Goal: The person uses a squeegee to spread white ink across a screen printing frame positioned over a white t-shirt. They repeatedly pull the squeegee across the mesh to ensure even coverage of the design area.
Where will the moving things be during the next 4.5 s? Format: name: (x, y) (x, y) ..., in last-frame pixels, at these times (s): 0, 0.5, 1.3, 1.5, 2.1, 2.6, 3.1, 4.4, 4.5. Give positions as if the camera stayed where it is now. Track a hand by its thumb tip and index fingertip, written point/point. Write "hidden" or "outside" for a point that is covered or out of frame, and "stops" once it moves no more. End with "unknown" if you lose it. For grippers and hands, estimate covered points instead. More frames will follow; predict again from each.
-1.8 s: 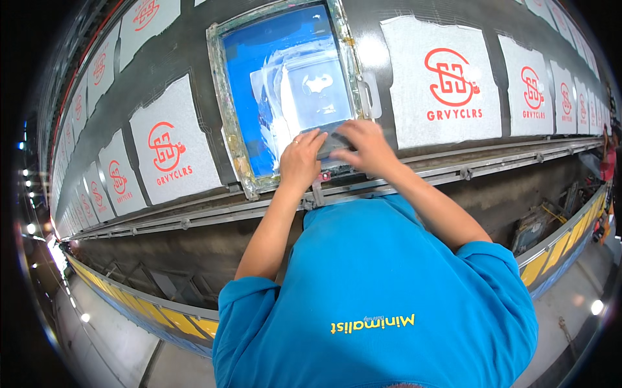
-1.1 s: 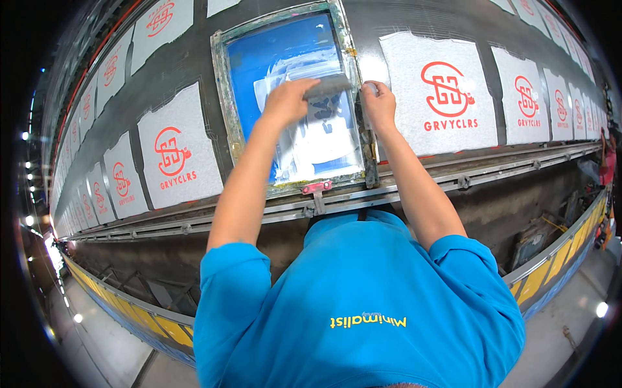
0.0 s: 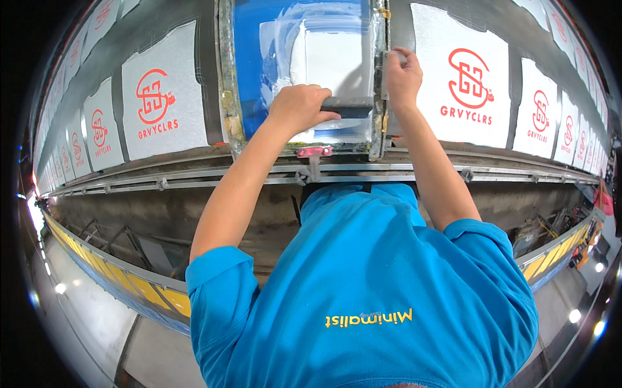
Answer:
dark grey squeegee: (336, 104) (339, 75) (338, 47) (336, 104) (337, 82) (337, 119) (333, 37) (181, 129) (183, 131)
screen printing frame with blue mesh: (303, 63) (301, 58) (304, 60) (304, 60) (304, 60) (305, 54) (304, 47) (145, 104) (148, 102)
left hand: (335, 118)/(322, 102) (339, 90)/(327, 74) (324, 51)/(322, 46) (326, 109)/(322, 101) (324, 87)/(323, 79) (318, 143)/(337, 118) (310, 46)/(333, 31) (178, 142)/(176, 127) (180, 144)/(181, 127)
right hand: (391, 52)/(395, 48) (385, 56)/(390, 53) (344, 55)/(352, 46) (344, 104)/(353, 103) (345, 82)/(353, 79) (382, 50)/(393, 44) (387, 54)/(390, 48) (204, 71)/(216, 65) (203, 71)/(217, 63)

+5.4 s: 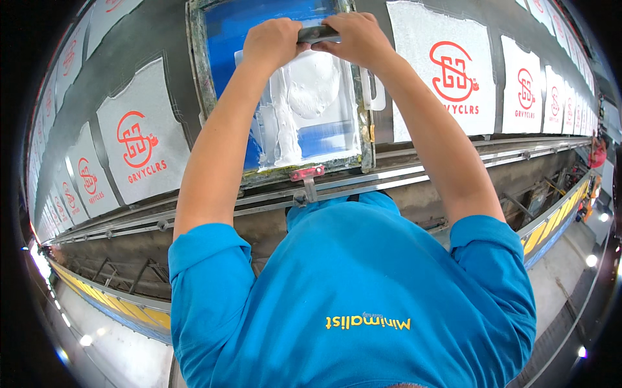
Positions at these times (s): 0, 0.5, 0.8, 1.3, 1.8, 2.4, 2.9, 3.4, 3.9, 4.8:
dark grey squeegee: (313, 34) (321, 116) (309, 34) (324, 131) (317, 77) (323, 152) (177, 165) (170, 163) (146, 98) (144, 104)
screen printing frame with blue mesh: (282, 81) (282, 81) (282, 81) (282, 81) (282, 70) (269, 87) (143, 140) (139, 136) stops
left hand: (307, 44)/(294, 35) (312, 124)/(303, 117) (307, 46)/(292, 40) (305, 145)/(317, 125) (294, 90)/(313, 74) (305, 172)/(317, 150) (178, 171)/(165, 164) (169, 179)/(167, 161) (144, 105)/(136, 100) (144, 113)/(139, 105)
right hand: (318, 43)/(327, 30) (329, 125)/(337, 114) (316, 39)/(328, 33) (343, 115)/(353, 99) (364, 60)/(366, 58) (366, 49)/(371, 43) (199, 99)/(209, 87) (185, 104)/(198, 93) (181, 106)/(196, 92) (150, 105)/(152, 98)

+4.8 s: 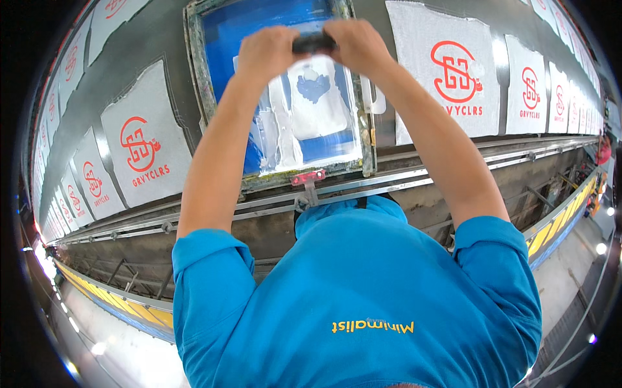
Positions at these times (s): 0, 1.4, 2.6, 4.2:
dark grey squeegee: (312, 44) (323, 138) (157, 180) (143, 150)
screen printing frame with blue mesh: (282, 84) (280, 73) (128, 150) (128, 157)
left hand: (309, 54)/(294, 44) (311, 156)/(321, 136) (152, 193)/(154, 177) (137, 151)/(136, 150)
right hand: (324, 48)/(332, 40) (367, 59)/(369, 54) (165, 125)/(175, 111) (150, 146)/(149, 142)

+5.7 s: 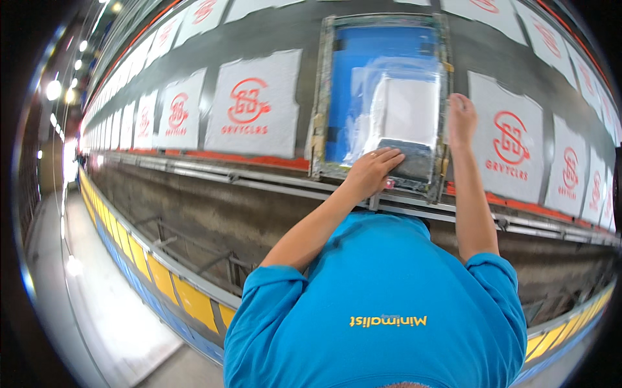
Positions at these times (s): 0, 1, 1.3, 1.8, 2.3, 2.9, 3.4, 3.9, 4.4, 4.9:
dark grey squeegee: (402, 161) (264, 131) (271, 78) (275, 78) (272, 95) (262, 136) (270, 98) (265, 145) (215, 139) (177, 136)
screen printing frame with blue mesh: (383, 100) (249, 93) (240, 97) (240, 97) (240, 97) (240, 97) (258, 97) (248, 98) (200, 99) (180, 108)
left hand: (384, 177)/(400, 156) (257, 133)/(259, 126) (266, 85)/(263, 78) (270, 84)/(266, 80) (267, 103)/(264, 96) (256, 143)/(261, 131) (255, 104)/(269, 96) (254, 158)/(262, 142) (209, 152)/(214, 138) (173, 147)/(177, 141)
right hand: (451, 97)/(453, 95) (301, 96)/(310, 93) (303, 99)/(311, 96) (280, 82)/(284, 78) (276, 99)/(282, 94) (264, 135)/(273, 126) (308, 95)/(317, 96) (302, 88)/(313, 87) (242, 91)/(252, 86) (217, 101)/(225, 95)

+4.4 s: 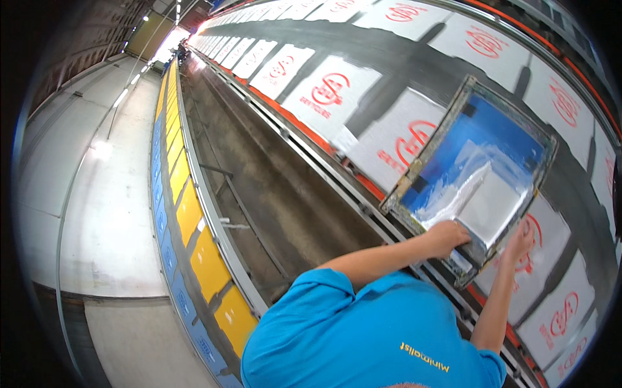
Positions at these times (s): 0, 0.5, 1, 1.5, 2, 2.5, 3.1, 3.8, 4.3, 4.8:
dark grey squeegee: (466, 245) (424, 196) (414, 150) (462, 158) (468, 150) (431, 196) (433, 195) (443, 182) (424, 201) (368, 161)
screen printing frame with blue mesh: (476, 175) (435, 150) (435, 158) (433, 157) (435, 156) (435, 156) (435, 156) (437, 153) (436, 150) (382, 112)
left hand: (446, 250)/(464, 242) (410, 206)/(418, 200) (413, 160)/(402, 158) (451, 156)/(453, 151) (458, 153)/(454, 145) (423, 194)/(420, 188) (423, 190)/(429, 184) (431, 176)/(442, 175) (407, 201)/(427, 195) (348, 166)/(365, 155)
right hand: (523, 221)/(526, 219) (488, 197)/(496, 195) (478, 194)/(485, 195) (478, 193)/(486, 196) (474, 158)/(485, 152) (440, 204)/(446, 202) (440, 206)/(446, 199) (482, 192)/(487, 195) (485, 189)/(491, 192) (432, 134)/(443, 136)

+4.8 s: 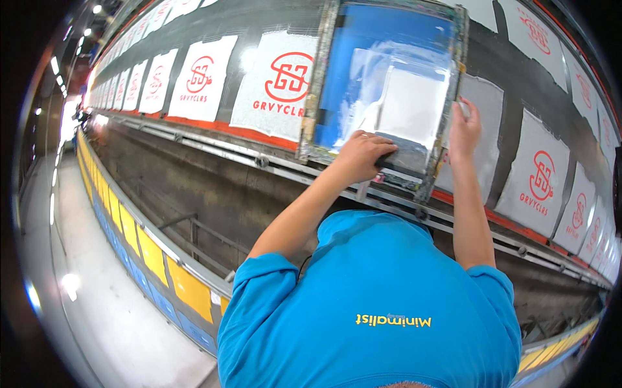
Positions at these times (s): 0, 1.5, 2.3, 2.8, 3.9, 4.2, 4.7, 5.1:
dark grey squeegee: (399, 154) (313, 90) (303, 116) (299, 128) (243, 111) (196, 117) (207, 66) (209, 60)
screen printing frame with blue mesh: (387, 89) (292, 77) (292, 77) (304, 76) (258, 63) (218, 82) (219, 87) (219, 87)
left hand: (378, 167)/(393, 149) (303, 91)/(304, 88) (293, 114)/(301, 107) (284, 128)/(300, 121) (230, 123)/(239, 110) (186, 124)/(193, 113) (199, 71)/(204, 68) (206, 66)/(206, 61)
right hand: (455, 104)/(460, 101) (321, 98)/(322, 90) (310, 122)/(312, 113) (355, 83)/(366, 85) (287, 69)/(299, 64) (231, 78)/(240, 75) (223, 84)/(236, 81) (210, 66)/(216, 61)

